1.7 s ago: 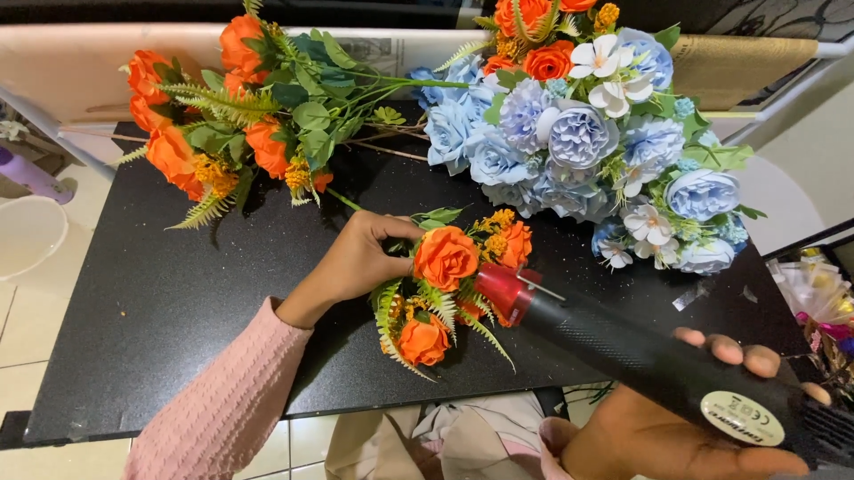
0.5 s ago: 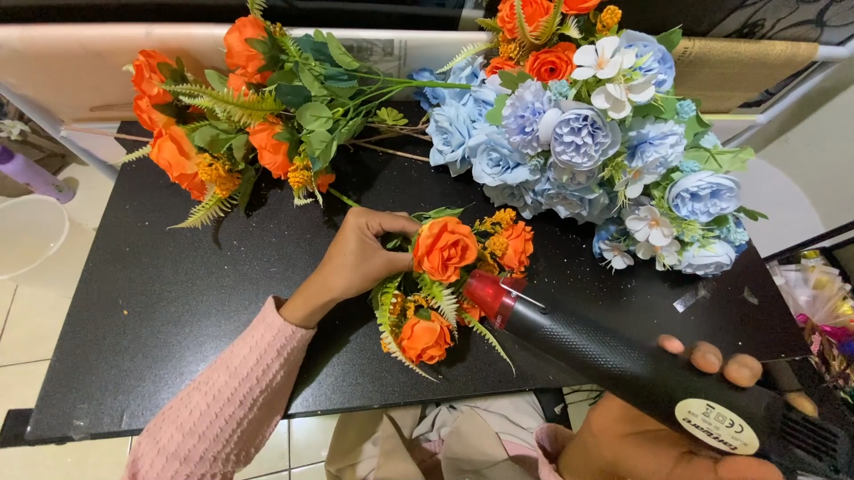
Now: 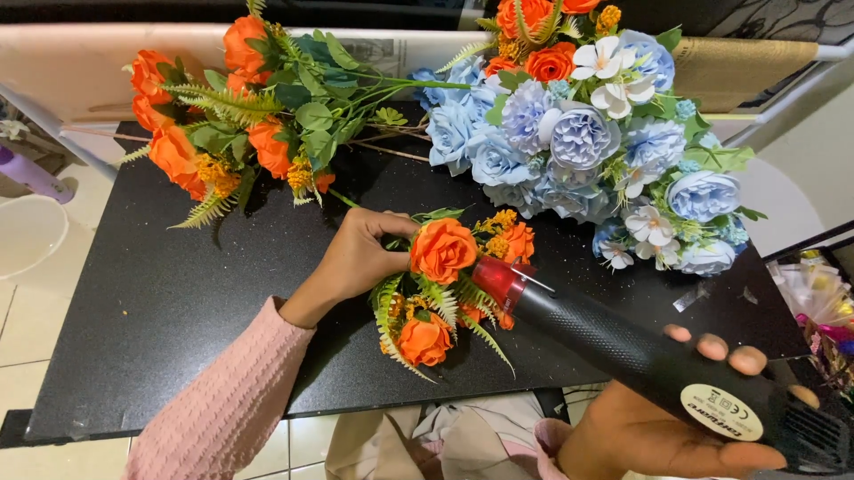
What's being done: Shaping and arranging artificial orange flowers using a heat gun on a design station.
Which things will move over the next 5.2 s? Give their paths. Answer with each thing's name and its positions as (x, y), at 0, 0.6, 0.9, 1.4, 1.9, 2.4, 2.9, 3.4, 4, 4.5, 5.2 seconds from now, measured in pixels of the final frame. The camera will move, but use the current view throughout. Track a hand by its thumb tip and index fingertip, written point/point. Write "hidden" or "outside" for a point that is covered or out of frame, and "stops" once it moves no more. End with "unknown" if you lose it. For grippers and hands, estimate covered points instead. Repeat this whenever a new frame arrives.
black heat gun with red nozzle: (654, 363) (659, 354) (661, 351) (662, 353) (662, 353) (669, 345) (659, 348) (663, 345) (665, 348) (669, 355) (665, 362)
left hand: (435, 255)/(441, 241) (434, 258)/(443, 237) (435, 264)/(445, 242) (435, 261)/(445, 247) (438, 265)/(447, 246) (437, 272)/(451, 256) (440, 274)/(451, 255) (442, 276)/(452, 256) (443, 279)/(452, 257) (445, 269)/(455, 251) (447, 267)/(454, 254)
right hand: (766, 455)/(756, 374) (782, 439)/(799, 376) (786, 436)/(799, 369) (784, 434)/(798, 368) (785, 429)/(798, 363) (786, 427)/(771, 355) (782, 430)/(772, 361) (782, 431)/(759, 350) (785, 433)/(773, 356) (783, 439)/(780, 366) (788, 447)/(771, 364)

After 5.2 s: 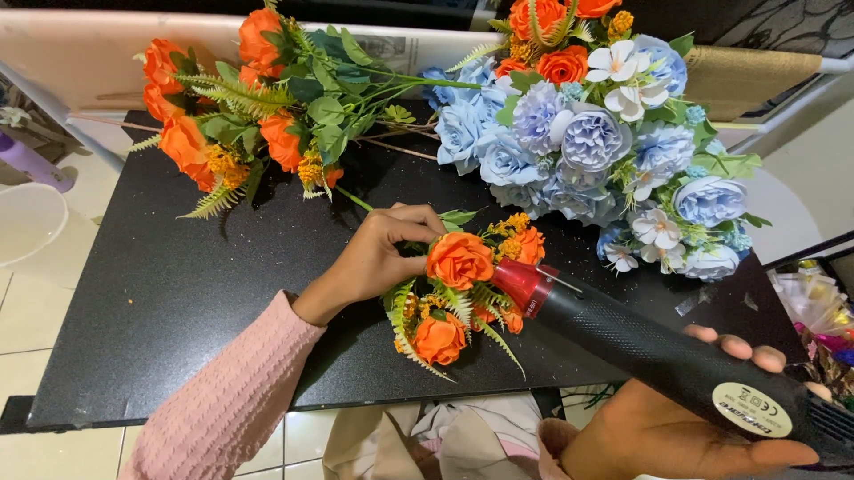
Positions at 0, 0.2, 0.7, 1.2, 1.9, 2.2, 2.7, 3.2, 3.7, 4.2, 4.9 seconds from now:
small orange rose bunch with ferns: (455, 283) (456, 284) (451, 288) (445, 293) (446, 288) (450, 295) (453, 304) (452, 304) (452, 308) (451, 305) (451, 294)
left hand: (455, 266)/(463, 253) (455, 267)/(463, 255) (434, 273)/(463, 242) (414, 287)/(444, 250) (425, 281)/(442, 248) (423, 280)/(456, 242) (420, 304)/(456, 255) (428, 281)/(445, 265) (423, 288)/(444, 274) (425, 287)/(448, 260) (422, 276)/(440, 246)
right hand: (792, 449)/(775, 368) (794, 449)/(773, 369) (794, 450)/(794, 373) (787, 448)/(783, 367) (785, 448)/(774, 372) (785, 448)/(789, 375) (791, 449)/(795, 375) (791, 457)/(782, 372) (798, 461)/(793, 378) (793, 465)/(805, 386) (796, 469)/(823, 403)

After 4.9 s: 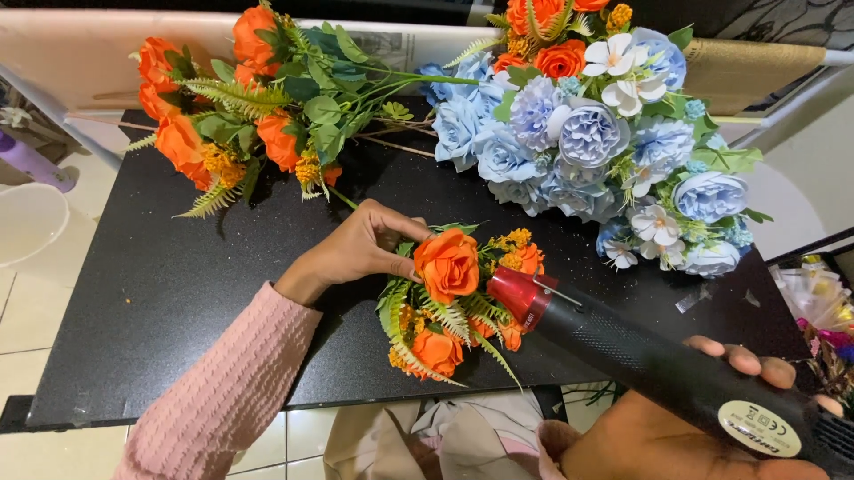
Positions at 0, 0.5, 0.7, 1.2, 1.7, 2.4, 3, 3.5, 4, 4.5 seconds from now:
right hand: (798, 468)/(827, 402) (794, 469)/(820, 406) (790, 468)/(820, 405) (783, 467)/(814, 406) (797, 469)/(830, 400) (798, 470)/(817, 392) (793, 471)/(813, 403) stops

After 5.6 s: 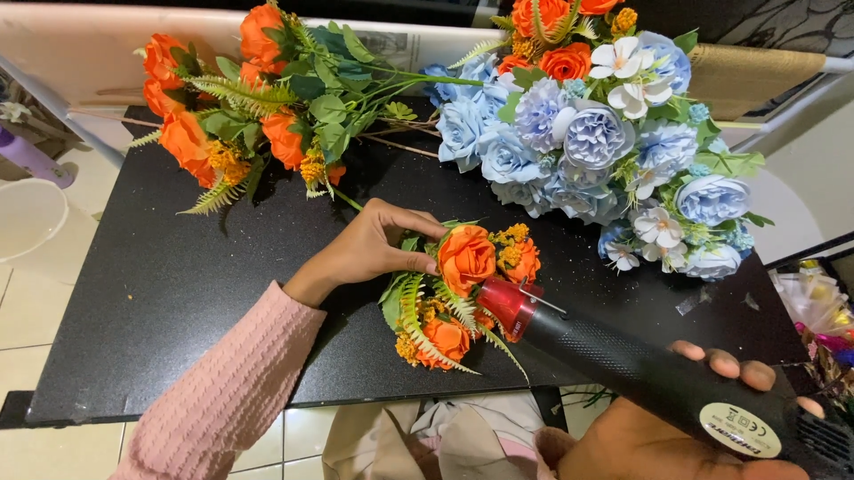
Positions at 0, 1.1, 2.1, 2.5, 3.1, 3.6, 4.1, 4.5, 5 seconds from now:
black heat gun with red nozzle: (658, 383) (663, 379) (671, 364) (670, 356) (670, 351) (667, 361) (659, 365) (659, 375) (660, 379)
right hand: (782, 471)/(805, 406) (787, 468)/(809, 403) (790, 453)/(801, 387) (783, 444)/(783, 370) (789, 447)/(800, 379) (787, 457)/(796, 382) (780, 456)/(777, 379) (785, 466)/(809, 398) (783, 465)/(809, 404)

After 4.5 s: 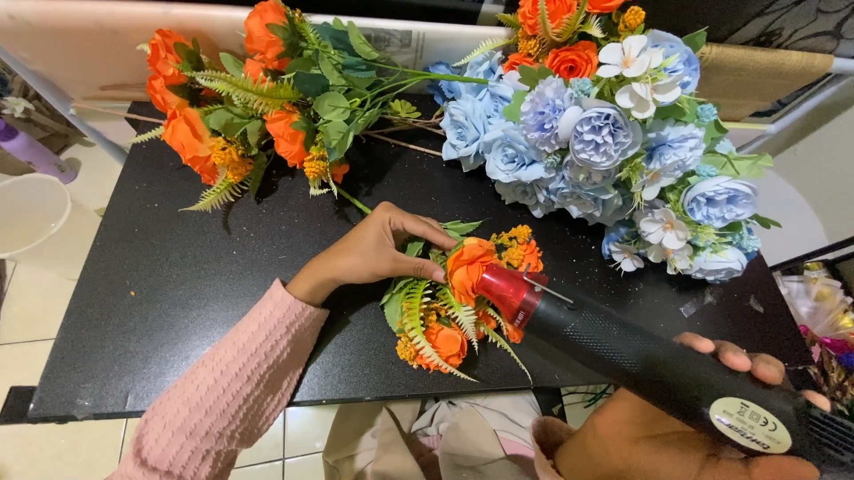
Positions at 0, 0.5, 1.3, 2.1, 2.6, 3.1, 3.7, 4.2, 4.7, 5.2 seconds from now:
left hand: (442, 278)/(460, 246) (443, 276)/(461, 245) (439, 269)/(457, 241) (433, 270)/(450, 238) (435, 264)/(450, 242) (435, 266)/(449, 249) (426, 275)/(447, 254) (424, 271)/(445, 258) (427, 274)/(445, 260) (434, 262)/(449, 247)

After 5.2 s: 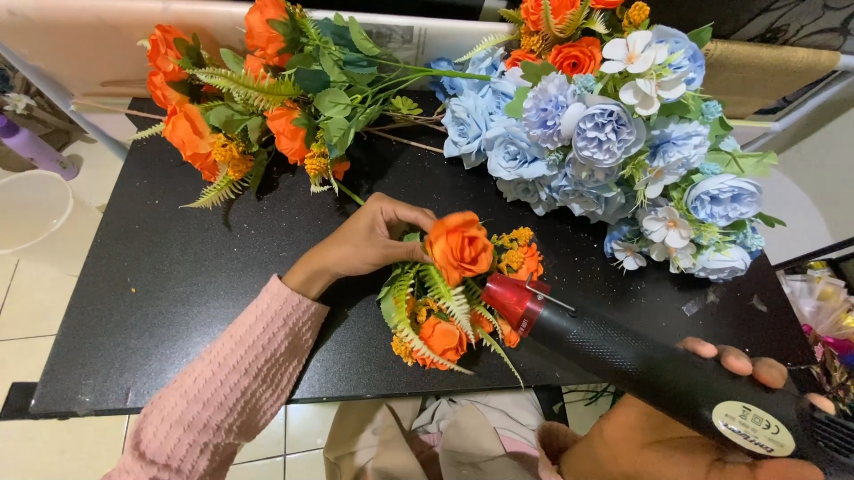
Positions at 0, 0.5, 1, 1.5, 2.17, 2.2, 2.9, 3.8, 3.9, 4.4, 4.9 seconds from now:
black heat gun with red nozzle: (667, 381) (676, 376) (683, 367) (676, 373) (666, 386) (666, 386) (671, 381) (679, 350) (680, 349) (674, 355) (669, 368)
right hand: (797, 473)/(816, 404) (803, 469)/(829, 403) (805, 465)/(833, 401) (804, 470)/(829, 402) (793, 470)/(819, 408) (793, 470)/(818, 409) (797, 468)/(821, 404) (799, 443)/(804, 380) stops

